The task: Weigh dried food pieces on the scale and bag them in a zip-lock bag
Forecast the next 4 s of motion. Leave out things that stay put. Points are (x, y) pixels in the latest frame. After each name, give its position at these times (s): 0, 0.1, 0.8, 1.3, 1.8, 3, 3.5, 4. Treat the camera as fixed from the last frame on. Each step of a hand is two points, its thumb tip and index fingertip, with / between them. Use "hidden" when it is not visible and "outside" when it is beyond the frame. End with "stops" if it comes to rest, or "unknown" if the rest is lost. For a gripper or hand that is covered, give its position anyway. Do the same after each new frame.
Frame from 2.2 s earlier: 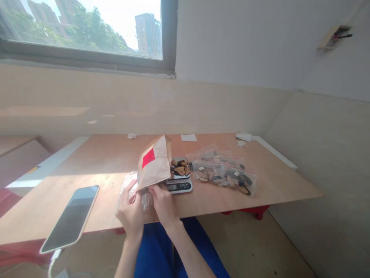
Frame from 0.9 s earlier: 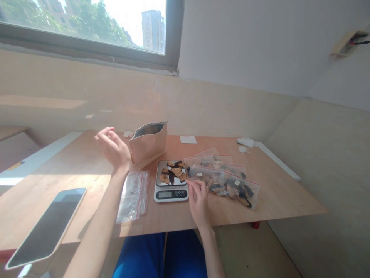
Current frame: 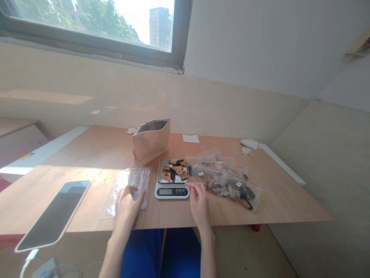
brown paper pouch with red label: (151, 141) (151, 141) (151, 141) (151, 141) (157, 146) (152, 161) stops
left hand: (142, 189)/(137, 191) (141, 189)/(138, 193) (135, 175)/(135, 173) (137, 108)/(130, 100) (151, 129)/(147, 132) (145, 178)/(148, 174) (146, 177)/(147, 175) (143, 165)/(143, 161)
right hand: (193, 188)/(185, 185) (192, 190)/(184, 187) (175, 184)/(172, 176) (192, 190)/(189, 188) (196, 197)/(191, 191) unknown

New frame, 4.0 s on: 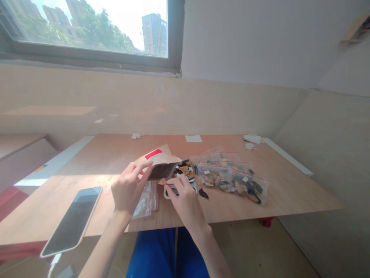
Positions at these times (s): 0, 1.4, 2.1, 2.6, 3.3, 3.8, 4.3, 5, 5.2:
brown paper pouch with red label: (158, 162) (149, 142) stops
clear zip-lock bag: (146, 201) (146, 201) (146, 201) (146, 201) (146, 201) (146, 201) (142, 186) (161, 197) (157, 192)
dark dried peel piece: (203, 193) (204, 194) (203, 192) (203, 191) (190, 179) hidden hidden hidden hidden
left hand: (151, 167)/(150, 164) (147, 191)/(146, 192) (150, 190)/(147, 192) (149, 191)/(148, 192) (150, 191)/(147, 192) (149, 191)/(147, 191) (145, 190)/(145, 195) (155, 192)/(155, 200) (139, 191)/(140, 200)
right hand: (168, 185)/(165, 185) (202, 195)/(201, 186) (205, 195)/(200, 189) (205, 193)/(199, 188) (192, 182)/(187, 178) (187, 182)/(181, 175) (186, 189)/(179, 187) (168, 192)/(167, 198) (179, 188)/(178, 194)

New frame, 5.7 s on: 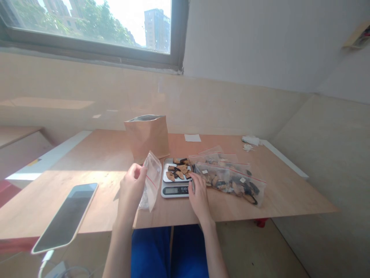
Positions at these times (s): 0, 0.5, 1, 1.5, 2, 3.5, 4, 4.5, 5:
clear zip-lock bag: (150, 181) (154, 180) (159, 180) (156, 179) (155, 177) (164, 188) (156, 176) (153, 180) (154, 181)
broad dried peel piece: (188, 175) (188, 178) (171, 162) hidden hidden hidden hidden hidden hidden
bunch of tan dried peel pieces: (175, 175) (175, 175) (175, 175) (175, 175) (175, 175) (158, 167) (154, 174) (152, 175) (151, 176)
brown and black dried peel piece: (172, 168) (172, 168) (172, 168) (172, 168) (172, 168) (172, 168) (172, 168) (169, 169) (158, 161)
left hand: (146, 167)/(142, 179) (152, 165)/(149, 175) (156, 167)/(153, 177) (151, 167)/(150, 177) (149, 168)/(148, 176) (157, 171)/(157, 181) (147, 167)/(148, 177) (144, 172)/(146, 181) (145, 174)/(147, 184)
right hand: (192, 182)/(187, 175) (190, 180)/(185, 179) (173, 161)/(173, 152) (179, 174)/(174, 168) (182, 173)/(178, 169) (158, 158)/(156, 162) (167, 170)/(168, 159) (168, 168)/(167, 168) (160, 153)/(158, 162)

